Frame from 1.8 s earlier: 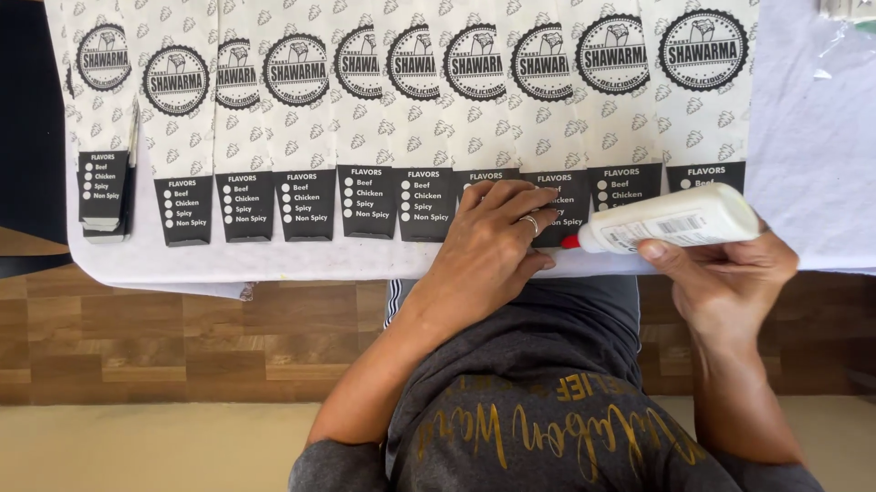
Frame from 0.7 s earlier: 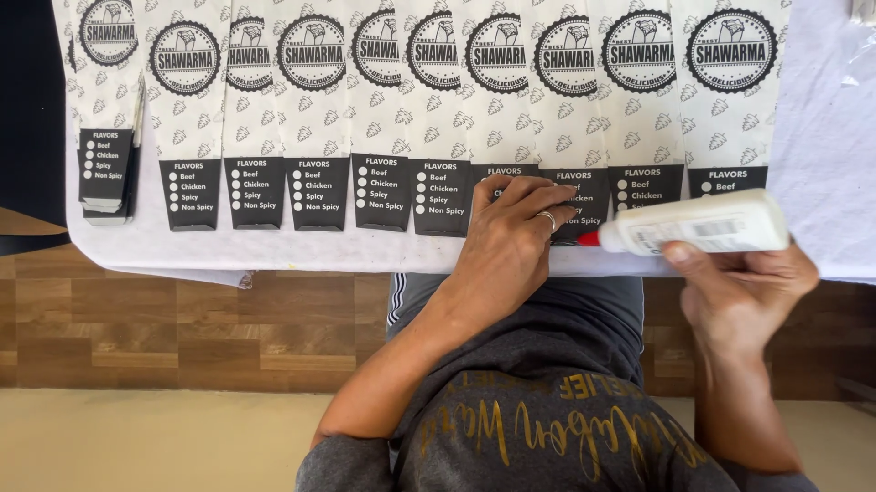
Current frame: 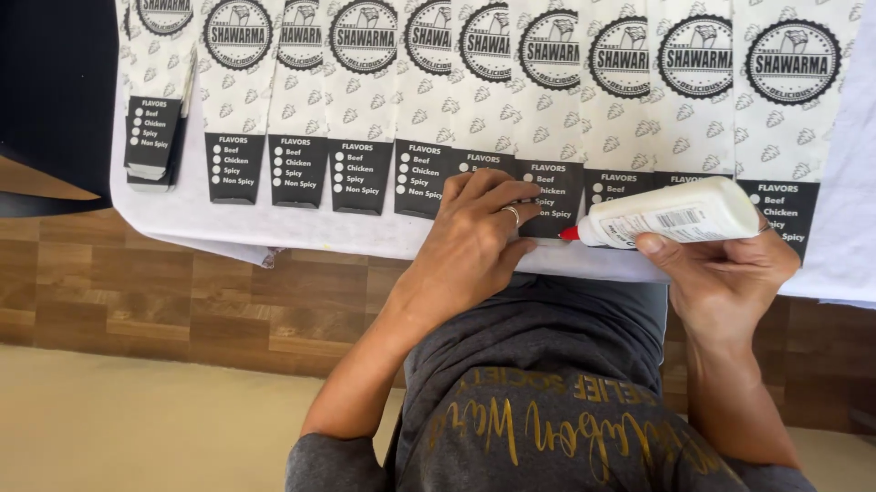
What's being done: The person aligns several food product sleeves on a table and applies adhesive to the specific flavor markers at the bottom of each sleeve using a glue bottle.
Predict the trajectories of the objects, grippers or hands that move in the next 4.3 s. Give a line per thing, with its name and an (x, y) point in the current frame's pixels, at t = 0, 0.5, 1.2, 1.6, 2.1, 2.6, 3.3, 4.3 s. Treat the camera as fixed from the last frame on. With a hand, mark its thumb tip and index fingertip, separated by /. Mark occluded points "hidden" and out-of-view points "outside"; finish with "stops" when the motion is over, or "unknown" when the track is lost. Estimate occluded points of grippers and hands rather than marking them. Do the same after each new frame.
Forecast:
white glue bottle with red tip: (667, 217) (669, 216) (673, 222) (639, 203) (530, 188) (594, 200) (618, 194) (510, 176)
left hand: (530, 243)/(538, 209) (541, 234)/(539, 209) (514, 212)/(539, 208) (472, 211)/(469, 209) (468, 240)/(472, 210) (475, 213)/(475, 207) (423, 208)/(448, 190) (406, 221)/(412, 197)
right hand: (643, 234)/(674, 216) (642, 238)/(677, 206) (647, 240)/(683, 213) (619, 224)/(654, 194) (515, 213)/(540, 178) (572, 221)/(609, 186) (595, 213)/(627, 182) (494, 200)/(513, 159)

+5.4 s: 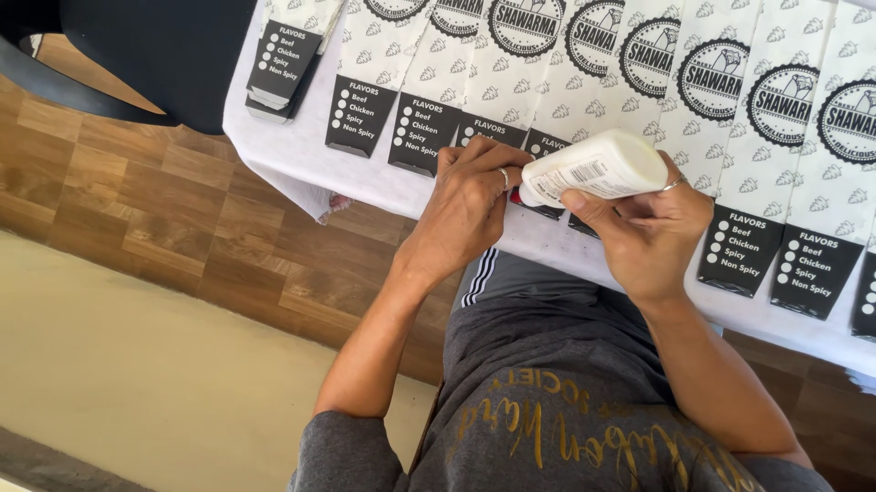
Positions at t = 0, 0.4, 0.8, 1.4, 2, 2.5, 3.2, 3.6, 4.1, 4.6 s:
white glue bottle with red tip: (593, 169) (677, 182) (653, 188) (637, 189) (587, 159) (523, 141) (557, 149) (543, 150) (547, 148) (586, 143)
left hand: (501, 181)/(533, 187) (487, 180)/(519, 170) (527, 197)/(528, 186) (504, 193)/(529, 182) (466, 176)/(467, 169) (443, 195)/(465, 168) (461, 185)/(468, 169) (456, 182)/(471, 165) (438, 178)/(471, 164) (423, 148)/(440, 134)
right hand: (570, 194)/(606, 154) (647, 200)/(689, 169) (627, 207)/(670, 182) (612, 205)/(645, 178) (569, 182)/(603, 144) (508, 167)/(534, 121) (537, 171)/(562, 132) (524, 175)/(554, 139) (528, 173)/(554, 133) (564, 162)/(593, 131)

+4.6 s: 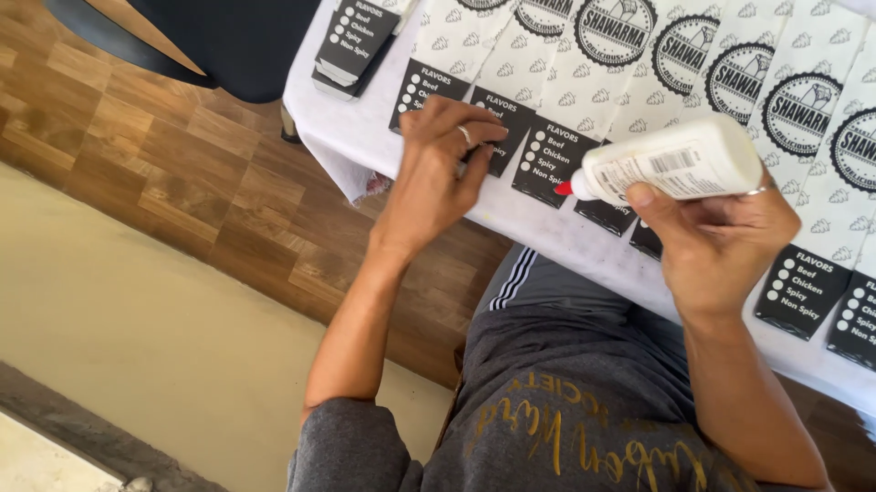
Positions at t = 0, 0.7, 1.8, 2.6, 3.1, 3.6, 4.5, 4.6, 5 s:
white glue bottle with red tip: (662, 163) (507, 111) (545, 125) (540, 125) (494, 90) (414, 69) (462, 85) (468, 78) (430, 79)
left hand: (488, 146)/(509, 134) (444, 174)/(463, 157) (467, 161)/(480, 141) (441, 152)/(477, 141) (408, 119)/(407, 111) (381, 144)/(396, 119) (392, 131)/(409, 108) (397, 128)/(409, 108) (385, 130)/(408, 110)
right hand: (635, 180)/(673, 152) (497, 139)/(525, 99) (530, 152)/(560, 110) (525, 151)/(556, 106) (490, 121)/(526, 75) (415, 99)/(439, 56) (458, 111)/(484, 73) (462, 107)/(493, 79) (431, 106)/(459, 57)

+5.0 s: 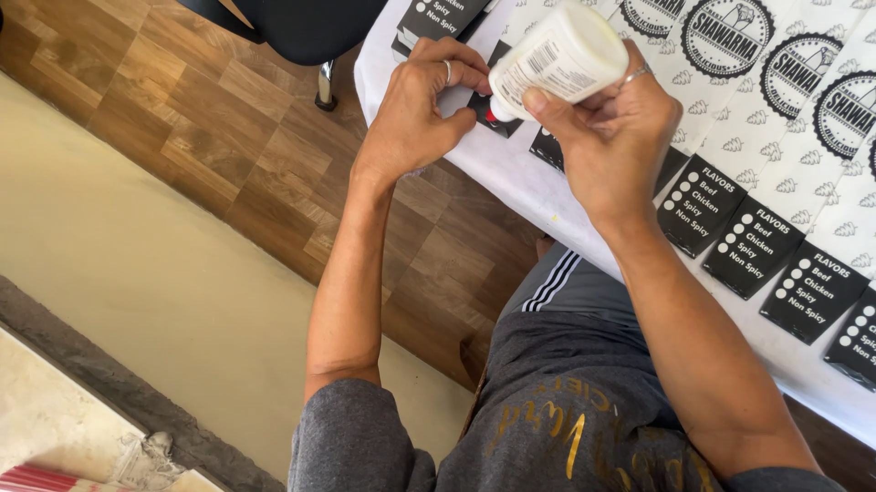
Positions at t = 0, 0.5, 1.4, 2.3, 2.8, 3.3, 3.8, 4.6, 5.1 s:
white glue bottle with red tip: (554, 63) (528, 52) outside outside stops
black and white shawarma sleeve: hidden hidden (841, 229) (841, 229) (841, 229) (841, 229) (841, 229) (841, 229) outside
left hand: (462, 112)/(491, 93) (460, 105)/(478, 100) (476, 177)/(492, 199) outside outside outside outside outside outside
right hand: (526, 92)/(568, 43) (502, 84)/(540, 41) outside outside outside outside outside outside outside

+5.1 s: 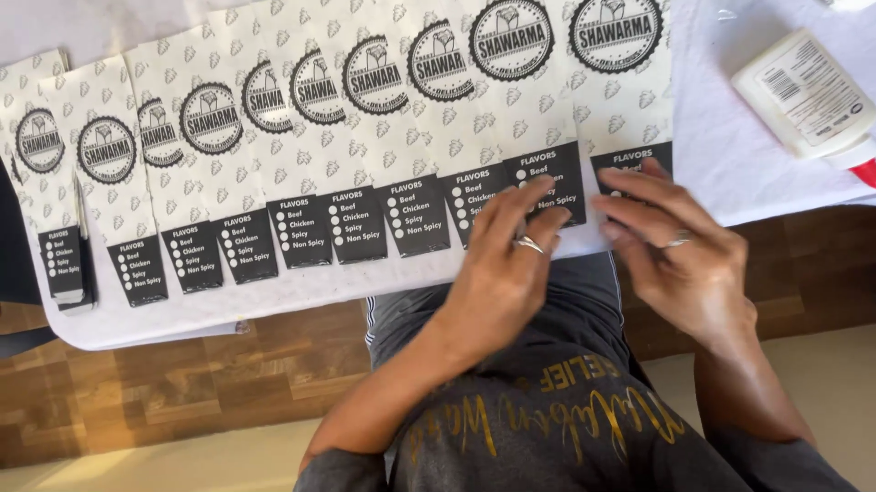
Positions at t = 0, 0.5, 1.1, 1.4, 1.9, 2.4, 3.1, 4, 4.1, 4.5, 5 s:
black and white shawarma sleeve: (528, 96) (544, 115) (542, 119) (543, 117) (543, 118) (542, 121) stops
black and white shawarma sleeve: (460, 118) (460, 118) (460, 118) (460, 118) (460, 118) (460, 118) (476, 136) (474, 140) (474, 144) (471, 140) (465, 143)
left hand: (549, 234)/(563, 212) (546, 253)/(541, 236) (539, 238)/(535, 243) (541, 241)/(534, 241) (564, 232)/(537, 218) (525, 239)/(537, 225) (465, 268)/(473, 254) (475, 254)/(462, 248) (470, 255)/(460, 248) (490, 249)/(463, 228) (455, 264)/(466, 244)
right hand: (611, 222)/(600, 204) (585, 251)/(579, 228) (585, 228)/(587, 233) (573, 229)/(588, 221) (593, 214)/(586, 220) (591, 215)/(581, 217) (511, 264)/(503, 248) (498, 242)/(505, 237) (491, 243)/(501, 234) (509, 238)/(505, 238) (514, 238)/(499, 239)

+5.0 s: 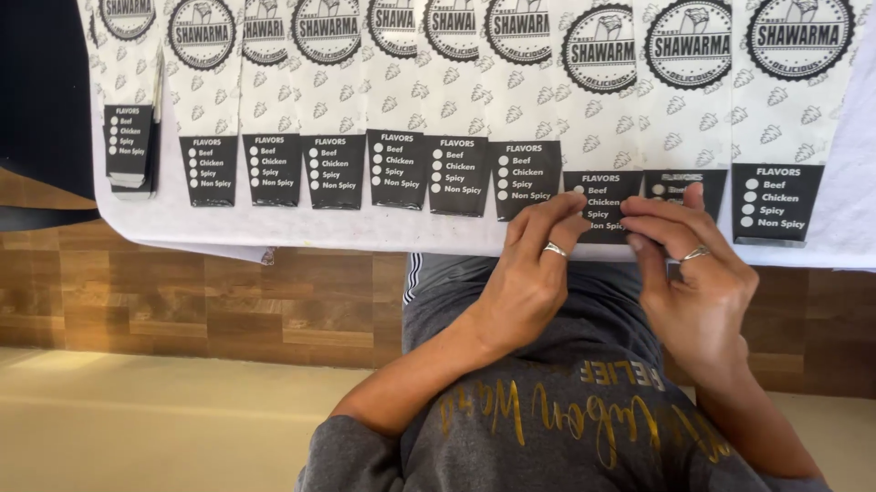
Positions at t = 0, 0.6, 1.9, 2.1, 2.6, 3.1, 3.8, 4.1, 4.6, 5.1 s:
black and white shawarma sleeve: (523, 86) (526, 112) (528, 114) (525, 116) (525, 111) (519, 81) stops
black and white shawarma sleeve: (454, 82) (454, 82) (454, 82) (454, 82) (454, 82) (468, 95) (475, 114) stops
left hand: (562, 238)/(580, 220) (501, 247)/(504, 230) (513, 228)/(504, 204) (509, 229)/(500, 203) (477, 245)/(500, 231) (445, 241)/(442, 211) (441, 247)/(442, 239) (447, 238)/(447, 231) (440, 233)/(426, 222) (442, 230)/(427, 219)
right hand: (637, 225)/(625, 222) (541, 248)/(539, 231) (551, 223)/(545, 223) (549, 226)/(547, 226) (548, 224)/(534, 218) (469, 242)/(469, 208) (485, 246)/(485, 240) (485, 231)/(488, 236) (475, 228)/(485, 230) (485, 230)/(493, 231)

